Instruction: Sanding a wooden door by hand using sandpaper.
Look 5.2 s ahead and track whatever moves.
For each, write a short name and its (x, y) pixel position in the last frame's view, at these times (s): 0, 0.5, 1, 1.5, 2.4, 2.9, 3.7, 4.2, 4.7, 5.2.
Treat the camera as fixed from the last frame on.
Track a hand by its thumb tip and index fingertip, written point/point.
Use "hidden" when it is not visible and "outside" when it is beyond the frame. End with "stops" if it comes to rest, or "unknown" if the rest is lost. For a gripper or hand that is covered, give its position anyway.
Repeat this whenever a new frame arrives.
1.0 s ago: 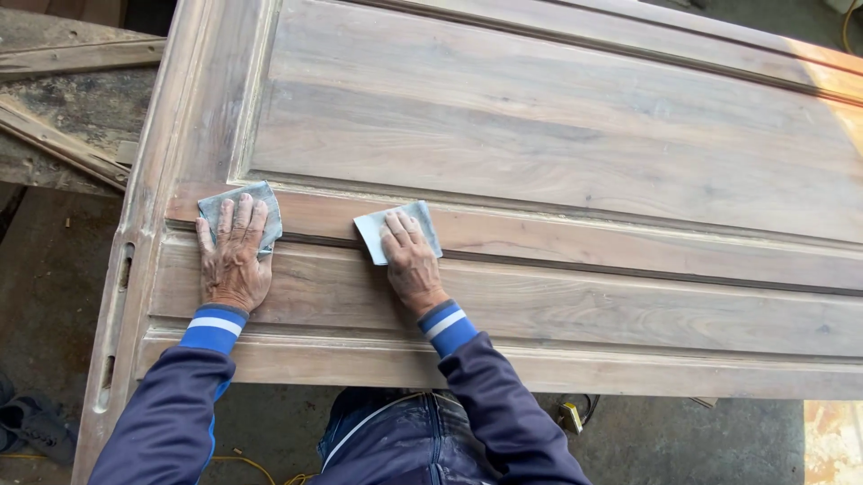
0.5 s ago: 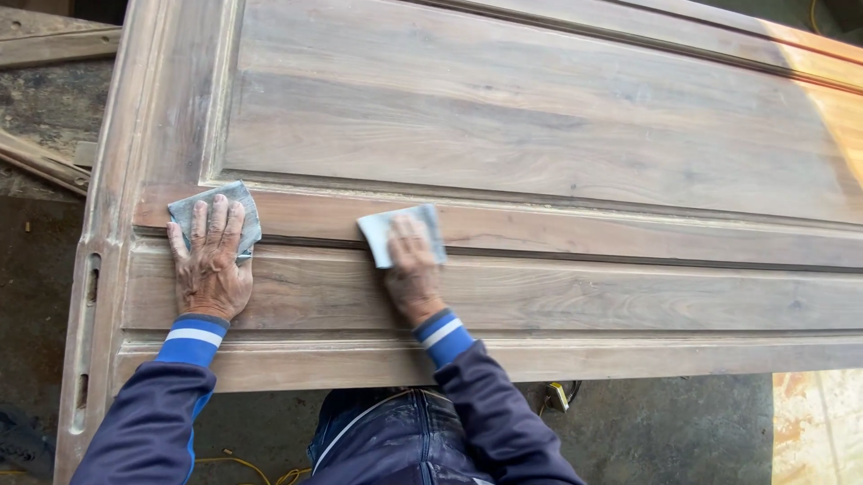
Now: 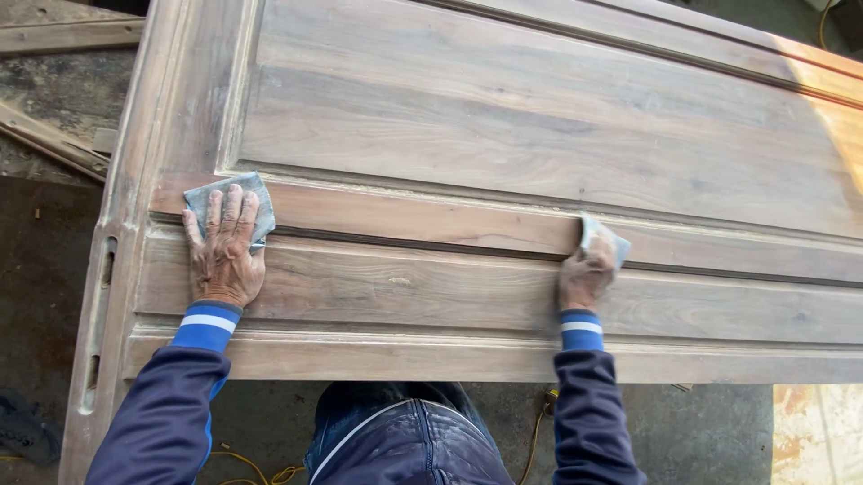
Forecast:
folded grey-blue sandpaper: (229, 210) (228, 200) (198, 199) (195, 200) (190, 197) (188, 196) (189, 196) (190, 199) (190, 202) (193, 195)
folded pale blue sandpaper: (603, 242) (478, 216) (403, 213) (319, 202) (423, 234) (398, 221) (324, 218) (306, 217) (412, 215) (502, 214)
left hand: (264, 239)/(253, 195) (263, 238)/(246, 186) (211, 232)/(218, 185) (209, 241)/(216, 187) stops
right hand: (584, 247)/(583, 247) (471, 235)/(472, 206) (407, 230)/(394, 200) (324, 219)/(307, 194) (419, 245)/(416, 218) (399, 239)/(391, 214) (324, 231)/(308, 211) (306, 235)/(296, 210) (398, 231)/(398, 214) (486, 214)/(492, 200)

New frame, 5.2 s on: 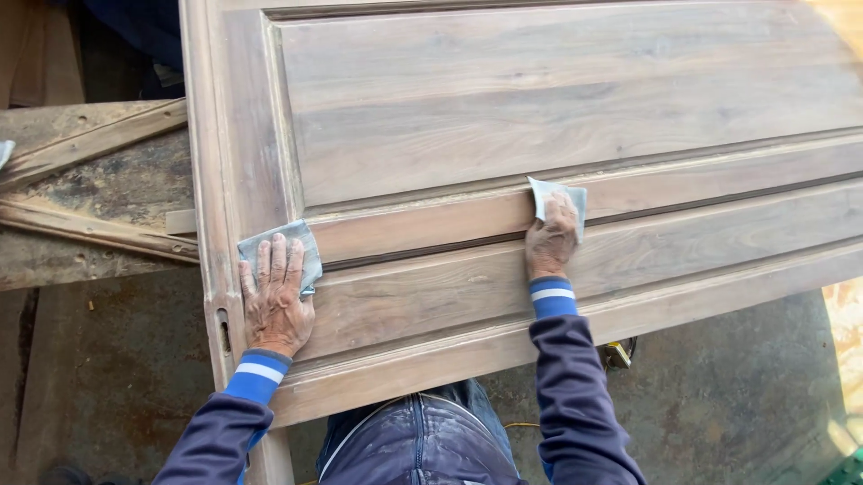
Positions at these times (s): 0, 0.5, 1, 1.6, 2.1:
folded grey-blue sandpaper: (280, 259) (339, 250) (518, 227) stops
folded pale blue sandpaper: (558, 207) (600, 213) (576, 216) (625, 219) (610, 234)
left hand: (296, 297)/(297, 244) (369, 276)/(355, 234) (527, 252)/(534, 213) (522, 251)/(528, 214) (528, 253)/(530, 215)
right hand: (542, 211)/(546, 197) (599, 230)/(593, 208) (578, 229)/(565, 214) (628, 231)/(617, 216) (612, 244)/(599, 228)

